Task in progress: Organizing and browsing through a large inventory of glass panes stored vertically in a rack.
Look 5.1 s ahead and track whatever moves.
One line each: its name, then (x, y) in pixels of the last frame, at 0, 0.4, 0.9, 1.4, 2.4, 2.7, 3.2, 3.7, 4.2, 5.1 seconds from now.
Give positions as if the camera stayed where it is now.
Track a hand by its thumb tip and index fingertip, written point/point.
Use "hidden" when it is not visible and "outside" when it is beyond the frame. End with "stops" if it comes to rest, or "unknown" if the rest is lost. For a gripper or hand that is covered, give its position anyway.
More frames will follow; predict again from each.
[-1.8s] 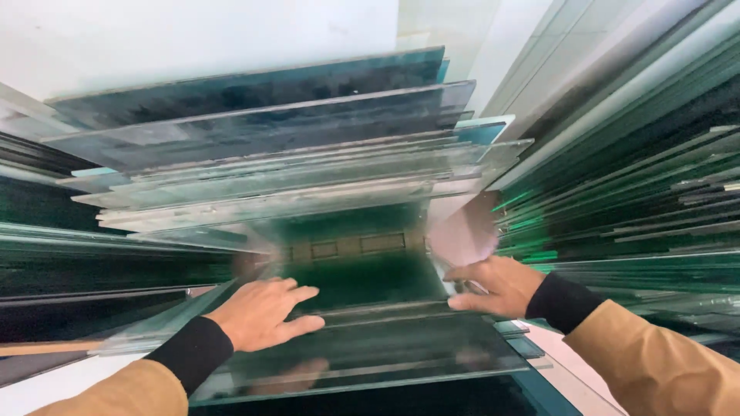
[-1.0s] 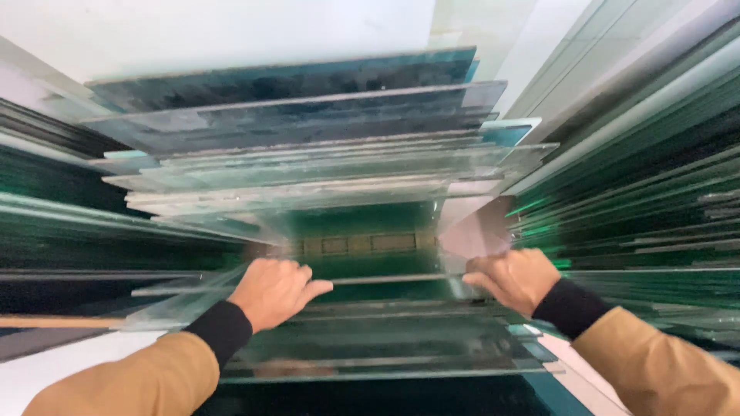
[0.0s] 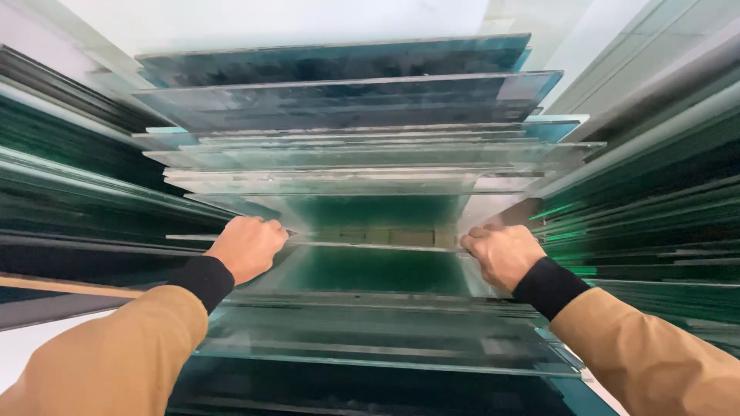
clear glass pane: (353, 244) (362, 252) (354, 261) (388, 208) (370, 213) (370, 213) hidden hidden hidden hidden
clear glass pane: hidden hidden hidden (388, 281) (375, 283) (368, 259) (357, 250) (356, 248) (359, 246) (383, 217)
left hand: (265, 242)/(264, 251) (265, 260)/(267, 263) (262, 270)/(267, 279) (310, 234)/(306, 204) (349, 301)/(328, 291) (347, 277)/(320, 262) (277, 249)/(270, 260) (272, 245)/(272, 256) (272, 249)/(272, 259) (392, 316)/(368, 287)
right hand: (480, 251)/(478, 255) (482, 262)/(470, 258) (485, 274)/(449, 269) (491, 226)/(487, 203) (500, 306)/(506, 292) (491, 279)/(500, 263) (474, 258)/(479, 258) (480, 264)/(475, 257) (478, 249)/(465, 246) (519, 308)/(517, 293)

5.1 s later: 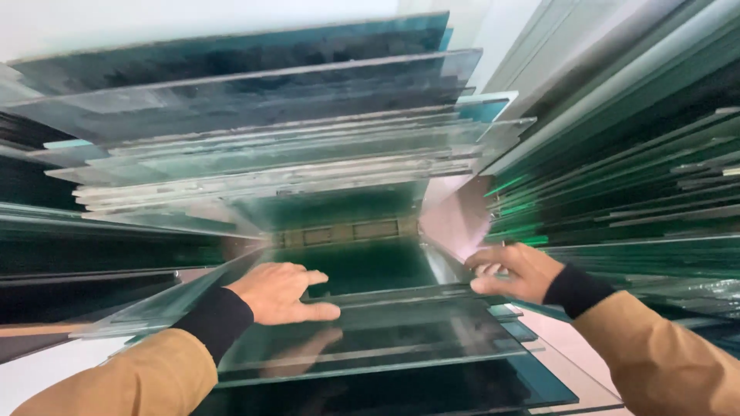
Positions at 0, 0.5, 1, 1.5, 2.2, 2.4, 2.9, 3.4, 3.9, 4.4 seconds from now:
wide clear glass pane: (335, 283) (334, 280) (338, 280) (330, 261) (311, 248) (312, 247) (303, 237) (316, 246) (312, 258) (309, 259)
left hand: (343, 312)/(320, 285) (331, 312)/(316, 292) (330, 312)/(310, 296) (329, 277)/(302, 271) (218, 253)/(225, 254) (216, 251)/(227, 252) (221, 239)/(226, 244) (224, 257)/(235, 251) (221, 287)/(234, 281) (224, 281)/(237, 284)
right hand: (470, 285)/(468, 270) (480, 295)/(475, 280) (478, 293)/(476, 276) (473, 254)/(480, 254) (440, 232)/(442, 231) (434, 237)/(444, 236) (441, 230)/(450, 227) (441, 227)/(438, 232) (452, 261)/(431, 251) (452, 258)/(425, 253)

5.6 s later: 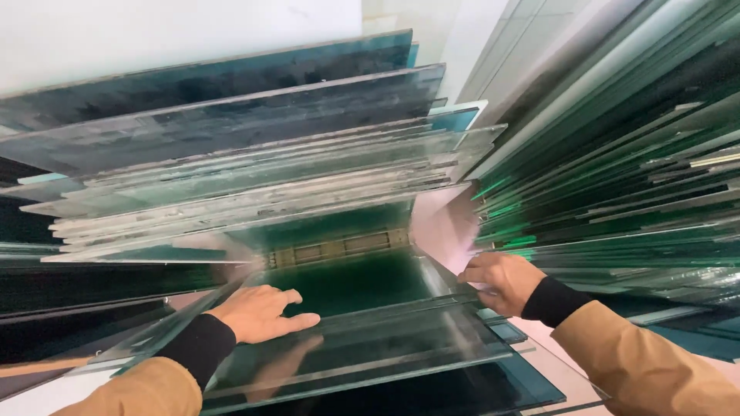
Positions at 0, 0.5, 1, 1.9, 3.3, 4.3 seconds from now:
clear glass pane: (353, 296) (353, 296) (343, 294) (327, 271) (318, 271) (324, 282)
left hand: (316, 316)/(296, 304) (320, 319)/(297, 305) (319, 319)/(297, 306) (231, 290)/(221, 301) (230, 287)/(227, 300) (226, 307)/(234, 320)
right hand: (485, 291)/(460, 282) (480, 299)/(477, 292) (474, 293)/(475, 285) (425, 253)/(420, 252) (435, 256)/(423, 255) (447, 280)/(404, 272)

